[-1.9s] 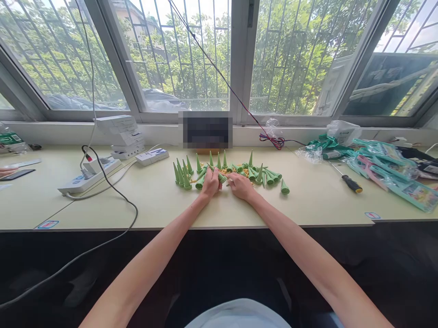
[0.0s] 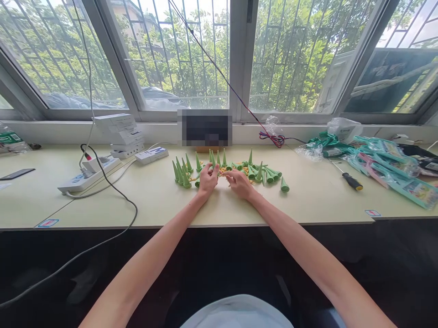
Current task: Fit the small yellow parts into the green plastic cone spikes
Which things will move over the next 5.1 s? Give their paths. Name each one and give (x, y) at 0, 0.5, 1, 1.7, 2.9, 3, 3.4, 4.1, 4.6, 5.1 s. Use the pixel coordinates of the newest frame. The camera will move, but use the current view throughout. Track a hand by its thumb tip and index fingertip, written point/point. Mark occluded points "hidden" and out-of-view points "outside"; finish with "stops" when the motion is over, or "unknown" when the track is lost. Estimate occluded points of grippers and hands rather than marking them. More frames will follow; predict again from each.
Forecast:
green plastic cone spike: (211, 169) (220, 166) (226, 167) stops
left hand: (220, 164)/(217, 169) (229, 172)/(228, 171) (228, 170)/(225, 170) (229, 171)/(230, 174) (228, 171)/(228, 172) (229, 171)/(229, 172) (229, 172)/(228, 171) stops
right hand: (228, 176)/(222, 176) (230, 170)/(233, 173) (234, 167)/(232, 169) (230, 171)/(230, 174) (231, 171)/(231, 174) (231, 171)/(231, 174) (231, 172)/(230, 174) (232, 173)/(232, 175) stops

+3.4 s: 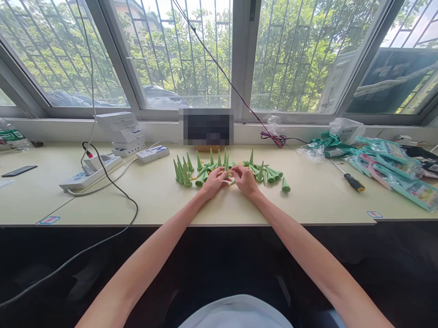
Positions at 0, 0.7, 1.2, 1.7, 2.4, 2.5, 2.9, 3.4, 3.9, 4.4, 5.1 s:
left hand: (229, 171)/(228, 170) (230, 173)/(229, 168) (230, 175)/(230, 167) (229, 174)/(229, 168) (232, 176)/(231, 170) (232, 175)/(230, 171) (231, 172)/(228, 172) (232, 176)/(230, 171) (235, 180)/(230, 173) stops
right hand: (232, 171)/(231, 173) (232, 172)/(233, 175) (229, 171)/(233, 175) (231, 174)/(233, 177) (228, 172)/(234, 176) (229, 171)/(234, 175) (228, 170)/(233, 175) (229, 170)/(234, 179) (231, 172)/(236, 182) (229, 172)/(238, 179) (231, 172)/(234, 178)

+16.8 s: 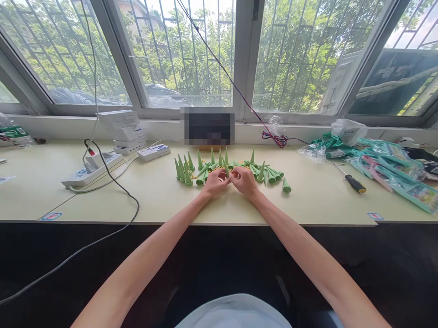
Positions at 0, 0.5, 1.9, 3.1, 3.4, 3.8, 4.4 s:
green plastic cone spike: (227, 169) (231, 172) (227, 184) stops
left hand: (233, 178)/(230, 178) (236, 181)/(232, 174) (219, 172)/(220, 172) (218, 174)/(220, 177) (218, 175)/(220, 180) (216, 175)/(219, 181) (217, 172)/(223, 175)
right hand: (230, 173)/(232, 178) (241, 163)/(240, 172) (241, 164)/(244, 175) (240, 165)/(244, 176) stops

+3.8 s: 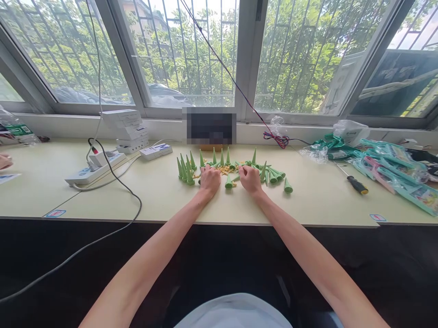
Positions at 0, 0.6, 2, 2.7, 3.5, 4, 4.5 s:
left hand: (218, 175)/(221, 181) (219, 171)/(225, 175) (229, 171)/(233, 172) (229, 171)/(232, 173) (229, 169)/(227, 176) (231, 177)/(229, 180) (233, 176)/(232, 182)
right hand: (239, 165)/(243, 177) (239, 165)/(243, 177) (230, 173)/(229, 175) (231, 174)/(228, 175) (236, 170)/(235, 174) stops

